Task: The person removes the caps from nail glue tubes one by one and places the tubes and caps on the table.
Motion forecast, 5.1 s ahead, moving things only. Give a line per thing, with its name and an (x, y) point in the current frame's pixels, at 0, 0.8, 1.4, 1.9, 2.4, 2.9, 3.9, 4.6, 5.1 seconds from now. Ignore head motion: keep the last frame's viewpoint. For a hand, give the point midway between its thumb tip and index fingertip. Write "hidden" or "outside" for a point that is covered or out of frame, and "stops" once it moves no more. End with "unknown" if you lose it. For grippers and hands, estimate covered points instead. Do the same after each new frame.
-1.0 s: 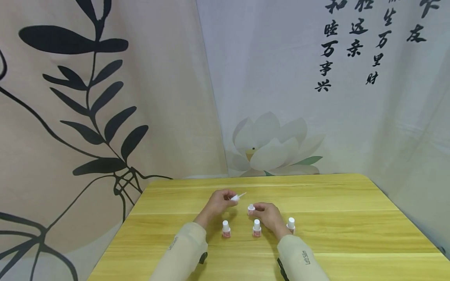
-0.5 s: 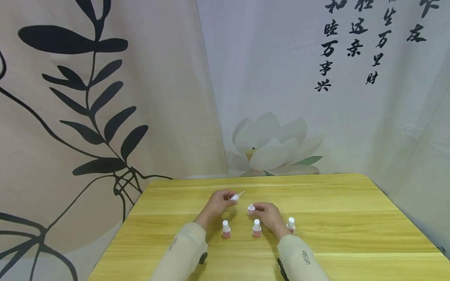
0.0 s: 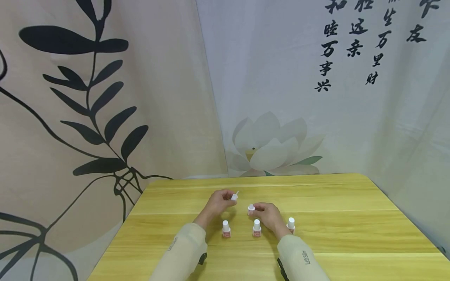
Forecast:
white nail glue brush cap: (234, 197) (233, 197) (232, 198) (230, 200) (227, 202) (227, 204) (227, 208) stops
left hand: (232, 200) (231, 200) (229, 201) (228, 202) (225, 205) (225, 207) (225, 211) stops

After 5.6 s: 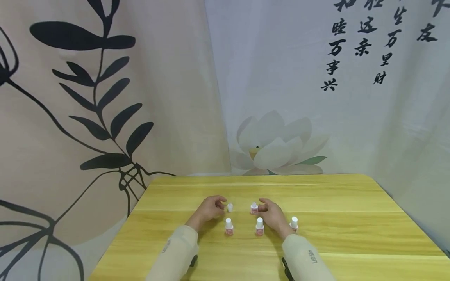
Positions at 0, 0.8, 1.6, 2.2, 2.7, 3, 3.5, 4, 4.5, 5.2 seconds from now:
left hand: (221, 207) (217, 184) (238, 179) (270, 191) (284, 208) (286, 216) (287, 223) (289, 224) stops
right hand: (254, 206) (258, 188) (288, 188) (293, 203) (295, 207) (292, 208) (291, 212) (289, 216) (288, 219) (286, 220)

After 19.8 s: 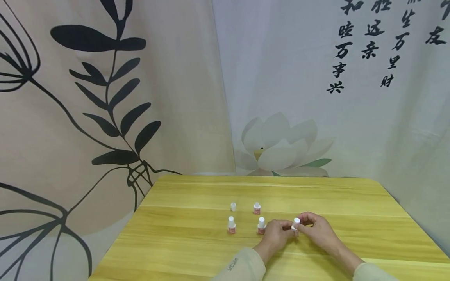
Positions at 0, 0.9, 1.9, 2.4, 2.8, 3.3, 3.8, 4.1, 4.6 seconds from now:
white nail glue brush cap: (297, 221) (297, 221) (298, 217) (300, 215) (301, 214) (302, 214) stops
right hand: (290, 223) (289, 221) (291, 216) (292, 214) (294, 213) (296, 212) stops

